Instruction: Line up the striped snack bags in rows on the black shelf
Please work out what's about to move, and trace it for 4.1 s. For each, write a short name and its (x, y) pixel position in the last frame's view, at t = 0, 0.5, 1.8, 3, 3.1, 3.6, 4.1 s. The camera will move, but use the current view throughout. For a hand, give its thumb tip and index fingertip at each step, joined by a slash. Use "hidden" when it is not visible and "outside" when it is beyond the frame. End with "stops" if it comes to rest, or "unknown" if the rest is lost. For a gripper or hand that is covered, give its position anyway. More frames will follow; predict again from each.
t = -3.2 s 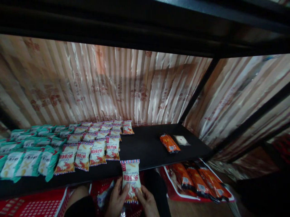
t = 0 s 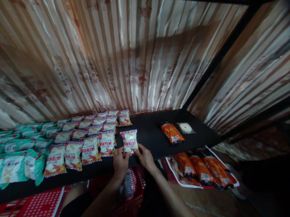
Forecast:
striped-edge snack bag: (130, 142) (131, 137) (126, 123) stops
left hand: (126, 152)/(125, 149) (126, 148)/(126, 143) (126, 139)/(125, 131) (126, 139)/(126, 132) (126, 140)/(125, 131) (128, 144)/(127, 137) (129, 155)/(129, 147)
right hand: (135, 149)/(133, 144) (135, 142)/(134, 139) (130, 128)/(131, 124) (126, 123)/(127, 118) (126, 123)/(129, 119) (130, 130)/(133, 126) (132, 144)/(132, 139)

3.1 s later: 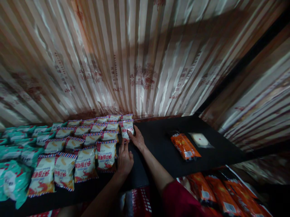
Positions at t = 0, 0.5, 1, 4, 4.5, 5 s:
striped-edge snack bag: hidden hidden hidden (118, 207) (118, 207) outside
left hand: (128, 152)/(128, 141) (130, 158)/(130, 148) (132, 175)/(132, 162) unknown
right hand: (129, 131)/(133, 125) (134, 140)/(137, 135) (137, 159)/(135, 152) outside outside outside

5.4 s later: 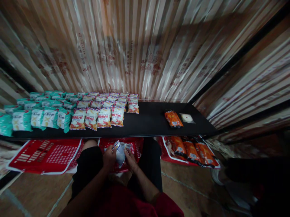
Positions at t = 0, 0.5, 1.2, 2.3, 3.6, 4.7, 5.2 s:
striped-edge snack bag: (120, 153) (122, 154) (126, 147) (122, 146) (124, 158) hidden hidden
left hand: (114, 148)/(115, 149) (114, 147)/(115, 149) (117, 143)/(118, 144) (116, 150)/(113, 141) (122, 160)/(123, 155) unknown
right hand: (125, 150)/(125, 149) (129, 150)/(127, 150) (131, 147)/(130, 147) (129, 144)/(129, 144) (129, 151)/(127, 148) unknown

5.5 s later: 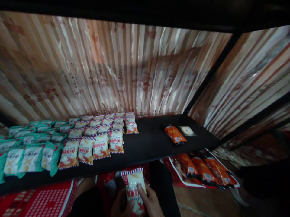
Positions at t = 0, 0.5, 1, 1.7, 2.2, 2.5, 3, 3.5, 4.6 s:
striped-edge snack bag: (135, 190) (130, 197) (131, 190) (137, 163) (139, 155) (138, 150) (137, 143) (136, 138) (132, 130)
right hand: (139, 186)/(133, 186) (135, 193)/(130, 190) (135, 190)/(132, 186) (139, 169)/(136, 165) (141, 163)/(139, 158) (140, 157)/(138, 154) (138, 149)/(138, 146) (137, 144)/(137, 142) (134, 136)/(134, 132)

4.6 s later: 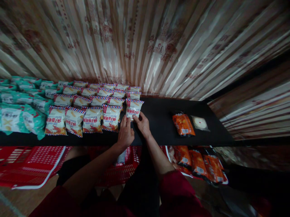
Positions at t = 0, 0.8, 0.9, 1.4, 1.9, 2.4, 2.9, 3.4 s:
left hand: (131, 129)/(131, 117) (130, 129)/(130, 118) (130, 130)/(131, 118) (131, 130)/(133, 118) (130, 129)/(131, 117) (128, 129)/(129, 116) (129, 130)/(129, 117) (131, 145)/(134, 135)
right hand: (134, 116)/(135, 112) (133, 117)/(135, 113) (133, 117)/(135, 113) (135, 116)/(139, 111) (137, 110)/(140, 107) (135, 110)/(138, 107) (138, 113)/(141, 108) (135, 135)/(136, 128)

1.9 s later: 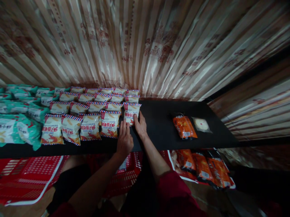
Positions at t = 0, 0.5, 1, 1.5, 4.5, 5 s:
striped-edge snack bag: hidden hidden hidden hidden (111, 164) (114, 170)
left hand: (129, 135)/(129, 122) (128, 134)/(127, 122) (128, 135)/(128, 123) (131, 152)/(134, 141) (110, 171)/(110, 161) unknown
right hand: (136, 115)/(139, 111) (133, 115)/(137, 110) (137, 118)/(140, 112) (135, 141)/(135, 133) (116, 170)/(117, 165) (115, 173)/(117, 167)

